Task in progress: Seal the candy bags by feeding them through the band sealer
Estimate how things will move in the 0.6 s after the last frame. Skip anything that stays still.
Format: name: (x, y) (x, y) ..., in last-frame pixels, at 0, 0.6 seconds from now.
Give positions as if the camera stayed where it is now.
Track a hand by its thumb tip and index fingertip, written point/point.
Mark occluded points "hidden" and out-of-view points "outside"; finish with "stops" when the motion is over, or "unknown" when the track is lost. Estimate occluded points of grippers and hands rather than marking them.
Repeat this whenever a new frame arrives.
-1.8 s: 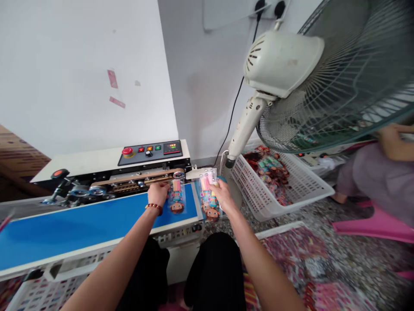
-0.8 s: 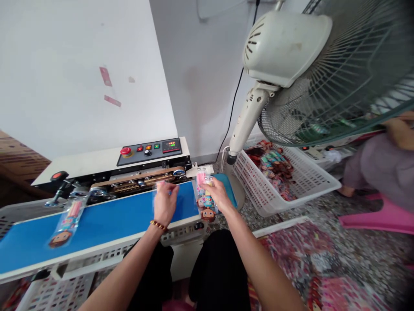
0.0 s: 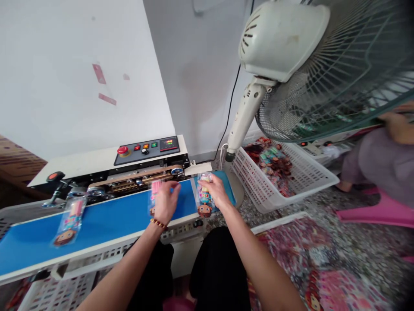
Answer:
blue doll-print candy bag: (205, 196) (188, 191)
right hand: (197, 179)/(202, 181) (218, 185)/(220, 184)

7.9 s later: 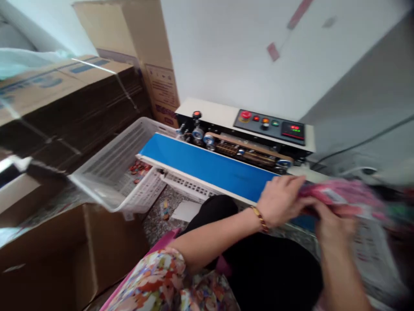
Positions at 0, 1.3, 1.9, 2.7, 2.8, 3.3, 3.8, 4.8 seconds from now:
bunch of pink candy bags: (343, 199) (324, 204) (321, 204) (320, 203) (320, 201) (326, 207) (335, 209) (333, 210)
pink mermaid candy bag: hidden outside (324, 193) (266, 168) (266, 168) (266, 168) hidden hidden
pink mermaid candy bag: hidden hidden hidden hidden hidden (306, 195) (324, 194) (202, 173)
left hand: (308, 199)/(301, 178) (309, 181)/(294, 182) (266, 169)/(263, 171) (311, 190)/(299, 191) (316, 189)/(301, 190) (316, 184)/(302, 187) (330, 177)/(321, 178) (195, 165)/(195, 166)

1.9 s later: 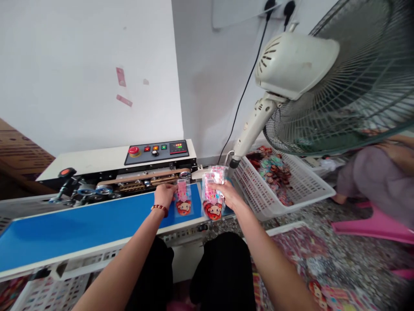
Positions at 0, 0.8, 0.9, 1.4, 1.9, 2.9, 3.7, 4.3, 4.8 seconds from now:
bunch of pink candy bags: (213, 194) (214, 194) (213, 193) (218, 194) (223, 192) (218, 195) (206, 207) (217, 196) (217, 193)
pink mermaid candy bag: (184, 197) (96, 218) (96, 218) (96, 218) hidden hidden hidden hidden hidden
pink mermaid candy bag: hidden hidden hidden (205, 193) (204, 190) (118, 228) (178, 214) (206, 203) (210, 201)
left hand: (177, 186)/(176, 189) (205, 188)/(202, 192) (205, 186)/(201, 191) (202, 183)/(201, 188) (199, 176)/(199, 178) (97, 227)/(100, 228) (177, 196)/(177, 189) (202, 187)/(204, 191) (201, 181)/(203, 184)
right hand: (208, 186)/(209, 183) (209, 189)/(210, 183) (209, 190)/(209, 184) (214, 187)/(215, 183) (217, 186)/(219, 183) (208, 194)/(211, 191) (198, 203)/(199, 199) (211, 190)/(214, 189) (213, 188)/(214, 183)

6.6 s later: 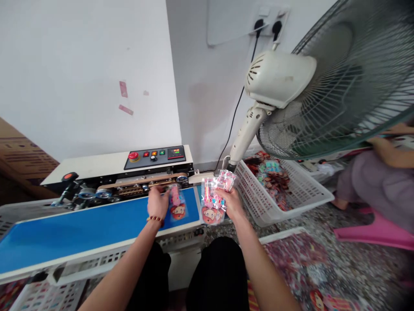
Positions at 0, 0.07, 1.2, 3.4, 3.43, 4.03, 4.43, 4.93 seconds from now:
bunch of pink candy bags: (216, 198) (215, 198) (226, 195) (216, 194) (215, 195) (207, 196) (195, 203) (205, 202)
pink mermaid candy bag: (172, 205) (171, 205) (43, 232) hidden hidden hidden hidden hidden
pink mermaid candy bag: hidden hidden hidden (180, 202) (180, 202) (122, 203) (130, 210) (186, 201)
right hand: (215, 189)/(217, 187) (213, 189)/(215, 187) (221, 189)/(221, 187) (211, 190)/(214, 187) (210, 190)/(213, 187) (202, 193)/(205, 189) (188, 199)/(190, 196) (194, 201)/(195, 195)

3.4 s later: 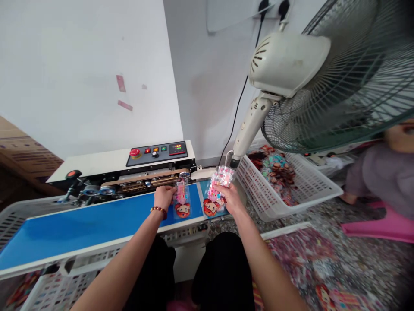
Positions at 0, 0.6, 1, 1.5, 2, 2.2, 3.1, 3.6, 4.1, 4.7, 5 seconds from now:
bunch of pink candy bags: (217, 191) (210, 193) (197, 200) (207, 199) (219, 189) (220, 190) (225, 193) (211, 192) (223, 189) (217, 192) (215, 192)
pink mermaid candy bag: (182, 199) (125, 200) (132, 207) (188, 198) (199, 195) (200, 192) (191, 193) (149, 206) (149, 206) (149, 206) hidden
pink mermaid candy bag: hidden hidden hidden hidden hidden hidden hidden hidden (203, 192) (180, 200) (173, 207)
left hand: (174, 188)/(174, 191) (125, 199)/(119, 202) (133, 204)/(133, 207) (192, 190)/(190, 188) (198, 185)/(202, 187) (200, 184)/(202, 185) (191, 185)/(188, 188) (191, 191)/(191, 190) (201, 183)/(200, 185) (177, 189)/(174, 193) (181, 193)/(175, 195)
right hand: (213, 186)/(216, 183) (204, 189)/(207, 185) (190, 195)/(193, 193) (197, 198)/(197, 191) (210, 187)/(210, 185) (212, 185)/(214, 183) (221, 187)/(223, 183) (205, 187)/(207, 184) (216, 185)/(218, 184) (209, 187)/(212, 186) (208, 188)/(209, 187)

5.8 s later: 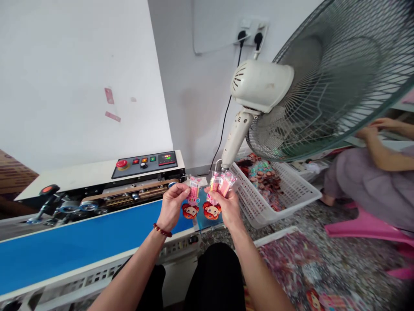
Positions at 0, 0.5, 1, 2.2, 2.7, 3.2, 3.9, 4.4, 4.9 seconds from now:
bunch of pink candy bags: (218, 194) (209, 191) (208, 196) (212, 193) (222, 188) (221, 195) (214, 187) (212, 179) (208, 182)
pink mermaid candy bag: (191, 199) (195, 203) (180, 205) (42, 247) hidden hidden hidden hidden hidden
pink mermaid candy bag: hidden hidden hidden (194, 195) (197, 182) (195, 204) hidden hidden hidden
pink mermaid candy bag: hidden hidden hidden hidden hidden hidden (194, 197) (186, 192) (185, 201)
left hand: (192, 189)/(189, 192) (196, 192)/(191, 196) (178, 193)/(176, 196) (190, 187)/(191, 189) (194, 180)/(195, 183) (196, 188)/(190, 194) (192, 190)/(194, 191) (187, 186)/(188, 188) (192, 190)/(189, 193)
right hand: (207, 190)/(209, 187) (203, 187)/(206, 186) (201, 191)/(203, 188) (203, 192)/(204, 190) (212, 185)/(214, 184) (213, 190)/(216, 189) (203, 185)/(207, 179) (201, 180)/(203, 177) (198, 181)/(201, 179)

